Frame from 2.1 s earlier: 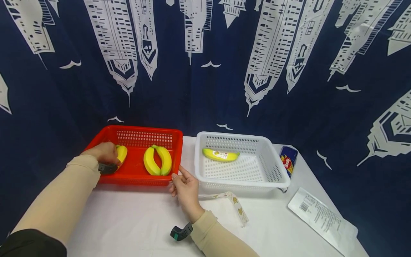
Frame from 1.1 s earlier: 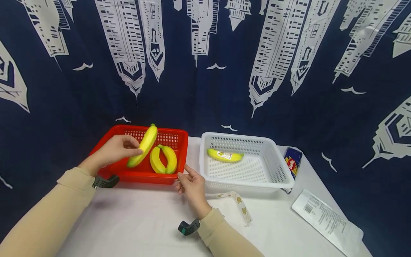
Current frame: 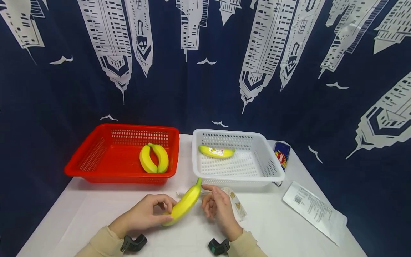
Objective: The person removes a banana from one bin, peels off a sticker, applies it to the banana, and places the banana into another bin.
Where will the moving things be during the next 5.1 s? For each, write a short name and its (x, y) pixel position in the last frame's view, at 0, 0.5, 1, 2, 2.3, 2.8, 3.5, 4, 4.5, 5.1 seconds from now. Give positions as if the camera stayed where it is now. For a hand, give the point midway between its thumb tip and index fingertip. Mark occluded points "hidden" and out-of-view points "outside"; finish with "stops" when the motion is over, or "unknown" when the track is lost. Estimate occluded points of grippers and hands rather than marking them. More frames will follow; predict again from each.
yellow banana: (184, 205) (186, 217) (185, 221) stops
white sticker backing strip: (227, 190) (227, 190) (227, 190) (211, 189) (205, 192) (191, 207) (191, 203) (197, 193) (184, 200) (190, 196)
white banana-print sticker: hidden hidden hidden hidden (186, 201) (182, 206) (184, 199) (192, 186) (182, 201) (183, 205)
left hand: (176, 215) (179, 221) (181, 221) (182, 204) (179, 200) (172, 193) (169, 187) (172, 191) (188, 201) (186, 205)
right hand: (212, 187) (211, 198) (212, 202) (209, 195) (203, 199) (200, 202) (198, 200) (205, 193) (191, 204) (191, 205)

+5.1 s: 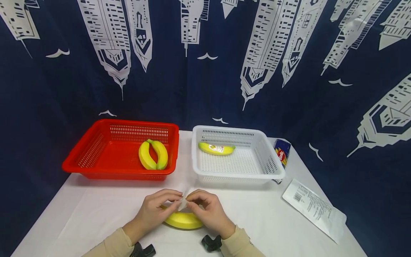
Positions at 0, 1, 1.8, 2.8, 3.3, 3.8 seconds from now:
yellow banana: (184, 221) (184, 221) (184, 221) (184, 213) stops
white sticker backing strip: (189, 194) (213, 187) (221, 190) stops
white banana-print sticker: (182, 203) (183, 197) (188, 206) (187, 203) (186, 209) (187, 210)
left hand: (186, 202) (181, 200) (185, 208) (176, 202) (183, 207) (182, 212)
right hand: (191, 202) (217, 185) (196, 200) (196, 200) (193, 205) (192, 209)

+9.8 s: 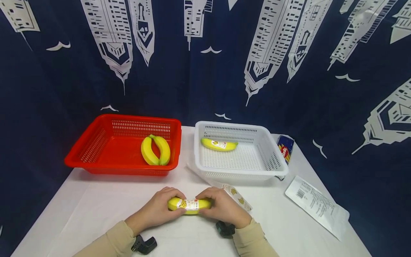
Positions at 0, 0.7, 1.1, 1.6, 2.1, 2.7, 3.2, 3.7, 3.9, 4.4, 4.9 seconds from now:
yellow banana: (190, 206) (205, 218) (216, 217) (234, 197) (238, 156) (219, 152) stops
white banana-print sticker: (189, 205) (207, 217) (218, 216) (237, 197) (239, 156) (219, 151) stops
left hand: (190, 206) (192, 178) (201, 167) (202, 167) stops
right hand: (202, 207) (220, 220) (232, 220) (251, 203) (251, 161) (231, 152) (231, 155) (233, 153) (234, 149) (218, 147) (207, 186)

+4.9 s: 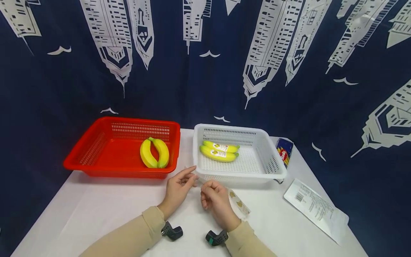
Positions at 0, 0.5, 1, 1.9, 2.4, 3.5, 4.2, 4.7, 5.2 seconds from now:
left hand: (202, 172) (201, 174) (195, 179) (150, 171) (151, 171) (149, 153) (147, 142) (148, 147) (149, 152)
right hand: (205, 189) (198, 195) (198, 196) (188, 191) (180, 164) stops

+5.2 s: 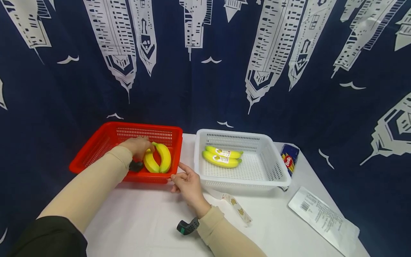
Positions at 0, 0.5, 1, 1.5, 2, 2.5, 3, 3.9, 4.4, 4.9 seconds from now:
yellow banana: (150, 161) (149, 161) (148, 160) (143, 155) (153, 153) (192, 210) (189, 219) stops
yellow banana: (165, 156) (165, 152) (163, 150) (157, 146) (153, 147) stops
white sticker backing strip: (225, 196) (225, 196) (225, 196) (225, 196) (225, 196) (225, 196) (225, 196) (225, 196) (225, 196) (213, 195)
left hand: (151, 157) (146, 161) (145, 162) (144, 156) (154, 156) (190, 212) (189, 220) (189, 217) stops
right hand: (179, 169) (179, 169) (179, 169) (179, 169) (182, 173) (221, 192) (216, 208) (213, 208) (212, 206) (223, 196)

